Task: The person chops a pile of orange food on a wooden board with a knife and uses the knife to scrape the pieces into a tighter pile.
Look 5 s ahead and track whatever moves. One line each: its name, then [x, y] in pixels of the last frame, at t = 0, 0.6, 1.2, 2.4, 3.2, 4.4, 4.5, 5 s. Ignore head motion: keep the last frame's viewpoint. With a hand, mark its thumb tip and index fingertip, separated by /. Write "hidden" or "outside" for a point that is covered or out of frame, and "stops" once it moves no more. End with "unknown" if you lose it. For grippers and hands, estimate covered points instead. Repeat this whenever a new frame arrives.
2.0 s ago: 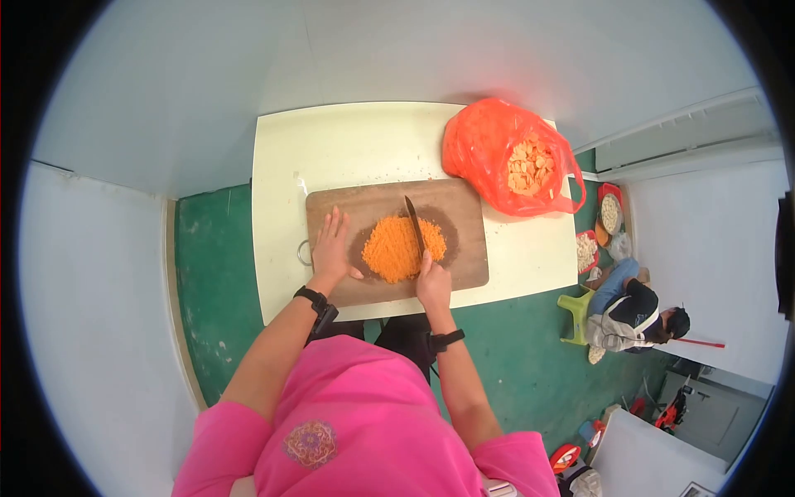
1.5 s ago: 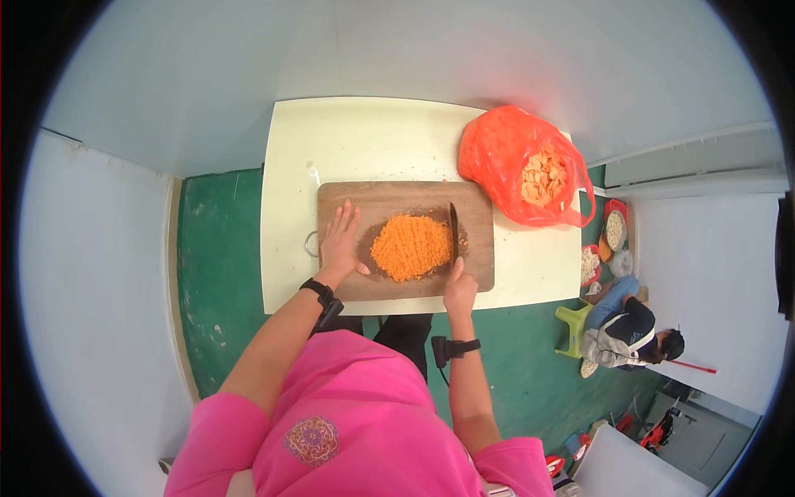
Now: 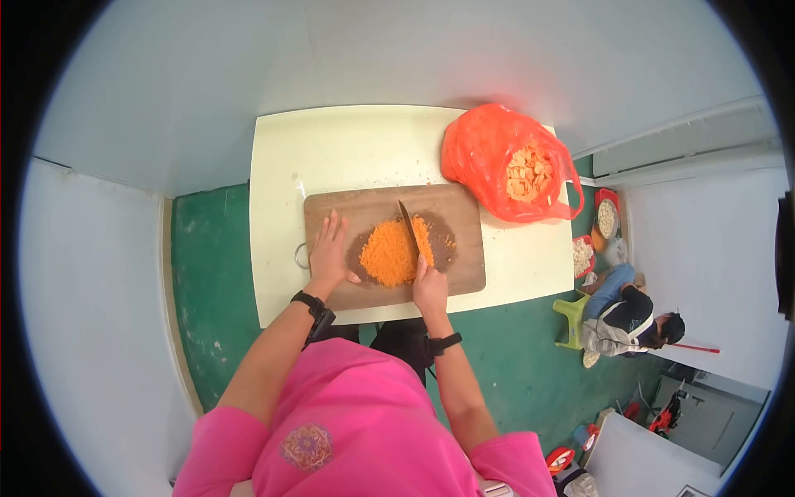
dark-bladed kitchen knife: [410, 232] [447, 236] [410, 225] [433, 234] [413, 236] [418, 233] [413, 237] [421, 242]
right hand: [424, 257]/[423, 278] [449, 261]/[444, 283] [428, 247]/[442, 258] [439, 260]/[436, 284] [418, 261]/[414, 279] [419, 263]/[414, 281] [418, 263]/[415, 283] [427, 266]/[422, 282]

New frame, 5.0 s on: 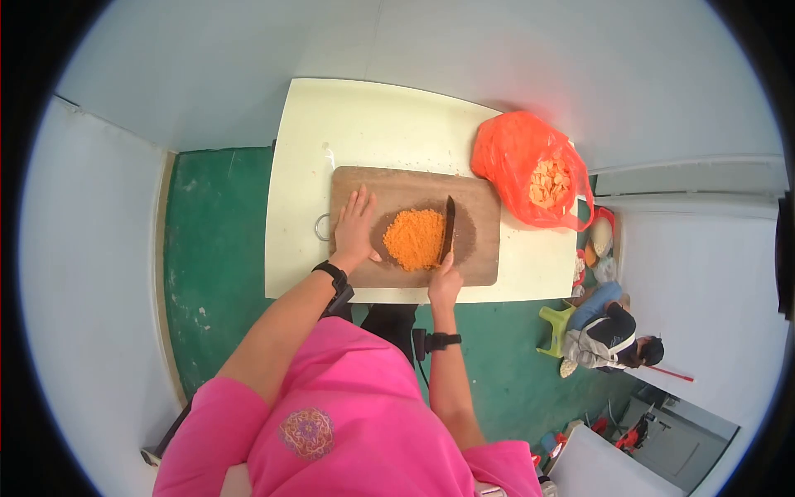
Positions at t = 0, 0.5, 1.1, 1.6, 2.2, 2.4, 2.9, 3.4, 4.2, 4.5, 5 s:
dark-bladed kitchen knife: [448, 230] [458, 231] [439, 224] [435, 218] [434, 223] [444, 222] [451, 227] [462, 228] [468, 253] [454, 233] [452, 228]
right hand: [453, 254]/[442, 270] [458, 257]/[445, 280] [443, 250]/[434, 268] [437, 248]/[428, 268] [440, 251]/[429, 271] [443, 252]/[432, 271] [448, 255]/[436, 274] [455, 257]/[441, 276] [464, 276]/[447, 292] [450, 260]/[436, 281] [449, 256]/[435, 277]

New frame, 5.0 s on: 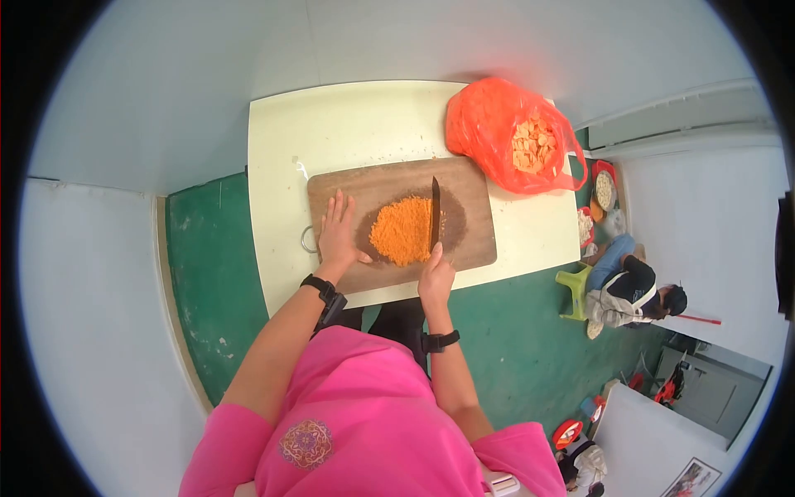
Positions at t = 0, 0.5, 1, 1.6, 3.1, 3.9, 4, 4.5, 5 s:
dark-bladed kitchen knife: [435, 214] [472, 234] [471, 234] [450, 212] [444, 227] [406, 255] [404, 252] [408, 232] [380, 256]
right hand: [436, 244]/[428, 267] [470, 260]/[455, 280] [465, 258]/[453, 277] [449, 238]/[444, 259] [442, 258]/[433, 275] [429, 255]/[446, 263] [430, 251]/[447, 258] [435, 244]/[449, 258] [404, 269]/[414, 287]

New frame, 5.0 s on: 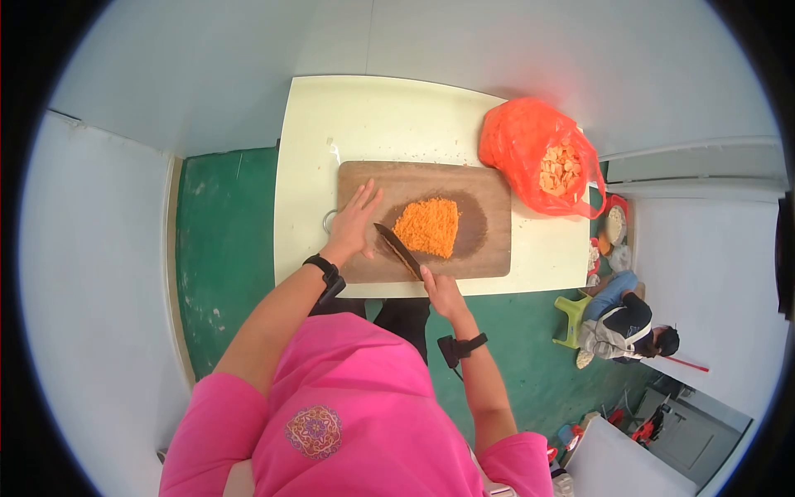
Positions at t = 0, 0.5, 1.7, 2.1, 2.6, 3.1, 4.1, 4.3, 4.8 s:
dark-bladed kitchen knife: [401, 251] [398, 227] [459, 204] [448, 209] [448, 209] [424, 211] [425, 211] [430, 209] [435, 209]
right hand: [424, 267]/[429, 286] [414, 249]/[409, 273] [473, 228]/[476, 246] [473, 220]/[484, 229] [458, 238]/[450, 261] [428, 242]/[421, 259] stops

